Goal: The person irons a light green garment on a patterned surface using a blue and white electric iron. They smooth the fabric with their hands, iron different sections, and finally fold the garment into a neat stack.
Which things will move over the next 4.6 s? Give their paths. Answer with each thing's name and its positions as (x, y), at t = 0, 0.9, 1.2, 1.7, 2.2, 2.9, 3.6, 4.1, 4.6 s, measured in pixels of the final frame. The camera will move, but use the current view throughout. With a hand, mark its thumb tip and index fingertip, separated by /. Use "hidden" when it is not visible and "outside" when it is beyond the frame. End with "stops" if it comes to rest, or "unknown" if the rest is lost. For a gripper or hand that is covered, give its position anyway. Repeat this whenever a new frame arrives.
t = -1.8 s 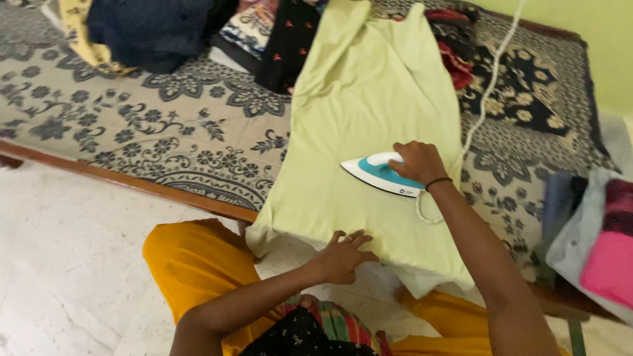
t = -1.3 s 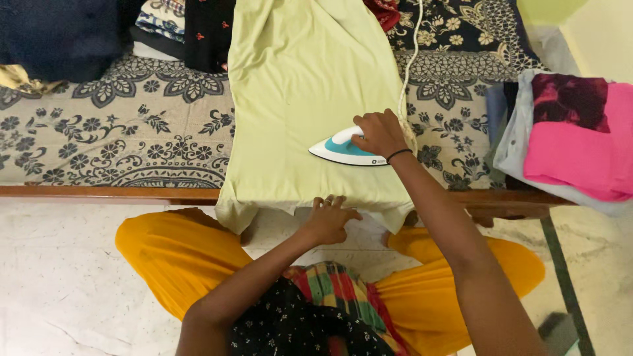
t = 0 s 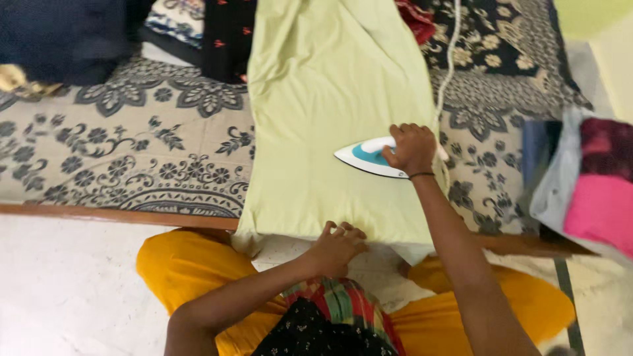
blue and white electric iron: (379, 157) (363, 132) (388, 125) outside (477, 190) (391, 177) (392, 124) hidden hidden
left hand: (341, 269)/(366, 250) (337, 298)/(354, 280) (346, 303)/(363, 275) (340, 290)/(364, 275) (339, 293)/(363, 285) (342, 294)/(365, 282) (341, 295)/(362, 270) (341, 298)/(363, 278) (336, 301)/(359, 290)
right hand: (384, 148)/(394, 137) (373, 118)/(385, 114) (395, 111)/(406, 107) outside (498, 196)/(516, 199) (398, 172)/(411, 168) (406, 114)/(418, 111) unknown

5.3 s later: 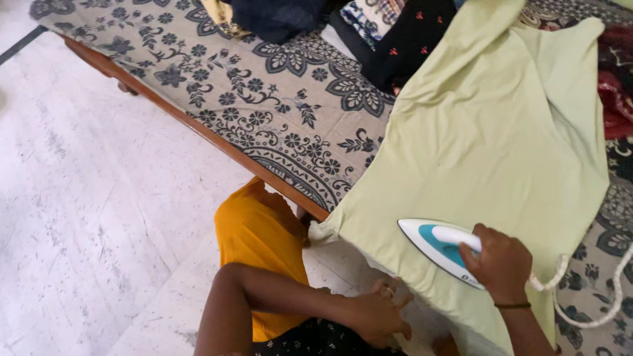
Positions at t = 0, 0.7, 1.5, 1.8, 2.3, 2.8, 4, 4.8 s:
blue and white electric iron: (447, 248) (420, 246) (413, 223) (410, 211) (422, 190) (438, 161) (496, 163) (473, 222)
left hand: (393, 351)/(409, 338) (380, 342)/(399, 321) (381, 318)/(404, 309) (380, 318)/(398, 300) (381, 307)/(386, 294) (376, 310)/(380, 298) (388, 335)/(408, 322) (377, 327)/(408, 328)
right hand: (461, 242)/(478, 240) (436, 244)/(451, 238) (430, 217)/(444, 218) (428, 205)/(441, 205) (443, 180)/(457, 183) (457, 150)/(471, 154) (508, 160)/(529, 159) (485, 219)/(505, 223)

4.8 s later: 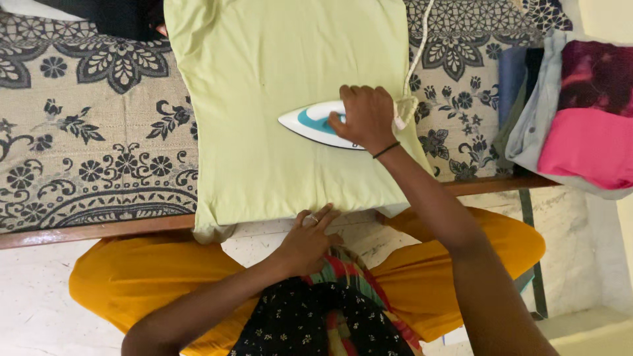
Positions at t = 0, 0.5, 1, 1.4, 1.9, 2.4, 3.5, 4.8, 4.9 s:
blue and white electric iron: (326, 124) (521, 72) (623, 145) (329, 119) (323, 127) (320, 88) (309, 41) (347, 134) (341, 128)
left hand: (317, 264)/(340, 243) (316, 258)/(346, 238) (316, 259)/(339, 239) (323, 251)/(339, 229) (319, 238)/(337, 223) (325, 232)/(335, 215) (325, 241)/(337, 224) (322, 248)/(331, 226) (321, 251)/(330, 226)
right hand: (333, 115)/(348, 106) (556, 70)/(543, 73) outside (344, 123)/(359, 111) (321, 109)/(340, 103) (317, 64)/(336, 62) (326, 43)/(331, 6) (364, 148)/(365, 110) (359, 143)/(360, 105)

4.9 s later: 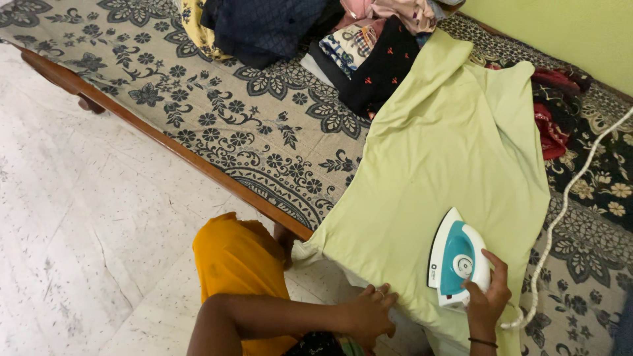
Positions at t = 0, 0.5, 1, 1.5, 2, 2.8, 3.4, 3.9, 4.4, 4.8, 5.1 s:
blue and white electric iron: (457, 259) (461, 214) (462, 187) (459, 230) (462, 282) (466, 209) (469, 186) (447, 231) (415, 245) (406, 193) (407, 165)
left hand: (371, 354)/(390, 338) (370, 346)/(389, 338) outside/(391, 350) (370, 354)/(390, 347) outside/(393, 344) (369, 354)/(390, 341) outside/(391, 345) outside/(396, 352) (364, 335)/(384, 328) (367, 330)/(375, 323) (365, 332)/(375, 324)
right hand: (467, 281)/(485, 252) (470, 231)/(484, 205) (472, 195)/(486, 171) (467, 242)/(486, 216) (469, 306)/(490, 276) (476, 221)/(492, 195) (477, 194)/(495, 172) (462, 253)/(468, 217) (432, 268)/(432, 234) (422, 209)/(422, 177) (422, 176)/(423, 147)

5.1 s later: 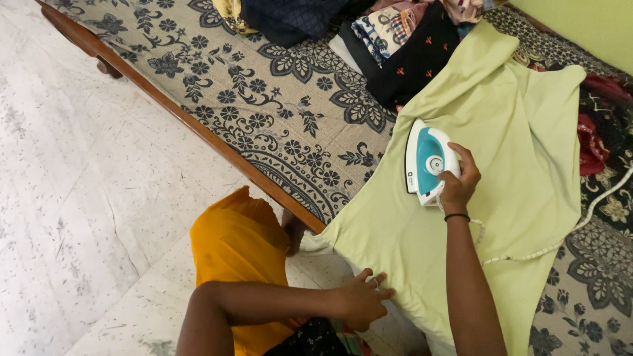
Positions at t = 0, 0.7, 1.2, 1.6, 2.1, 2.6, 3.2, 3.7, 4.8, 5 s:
blue and white electric iron: (429, 162) (423, 184) (399, 233) (395, 224) (401, 176) (402, 164) (417, 239) (442, 257) (463, 228) (463, 267)
left hand: (361, 325)/(372, 318) (364, 317)/(383, 314) (363, 339)/(385, 336) (364, 334)/(389, 331) (364, 327)/(385, 321) (366, 327)/(387, 322) (362, 330)/(384, 326) (364, 330)/(386, 325) (367, 328)/(388, 323) (369, 328)/(380, 317)
right hand: (444, 176)/(449, 145) (436, 200)/(442, 167) (416, 257)/(417, 220) (413, 246)/(415, 211) (416, 194)/(420, 161) (416, 180)/(420, 148) (434, 265)/(440, 228) (452, 283)/(467, 249) (473, 241)/(492, 217) (475, 290)/(493, 261)

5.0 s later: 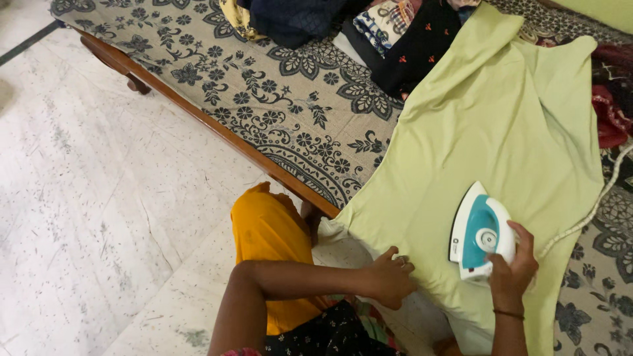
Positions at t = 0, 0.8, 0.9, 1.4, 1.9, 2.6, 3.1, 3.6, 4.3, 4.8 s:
blue and white electric iron: (480, 232) (495, 243) (498, 231) (509, 175) (510, 162) (484, 227) (480, 233) (487, 209) (504, 159) (510, 164)
left hand: (392, 302)/(402, 291) (396, 313)/(411, 297) (395, 313)/(415, 296) (397, 319)/(412, 303) (394, 315)/(416, 305) (394, 321)/(419, 316) (400, 307)/(424, 294) (396, 316)/(423, 291) (396, 315)/(423, 297) (397, 309)/(426, 286)
right hand: (493, 254)/(510, 223) (503, 268)/(525, 239) (505, 255)/(526, 225) (521, 190)/(539, 166) (522, 171)/(541, 146) (493, 244)/(514, 215) (490, 254)/(511, 224) (500, 227)/(517, 198) (517, 168)/(531, 142) (522, 175)/(538, 150)

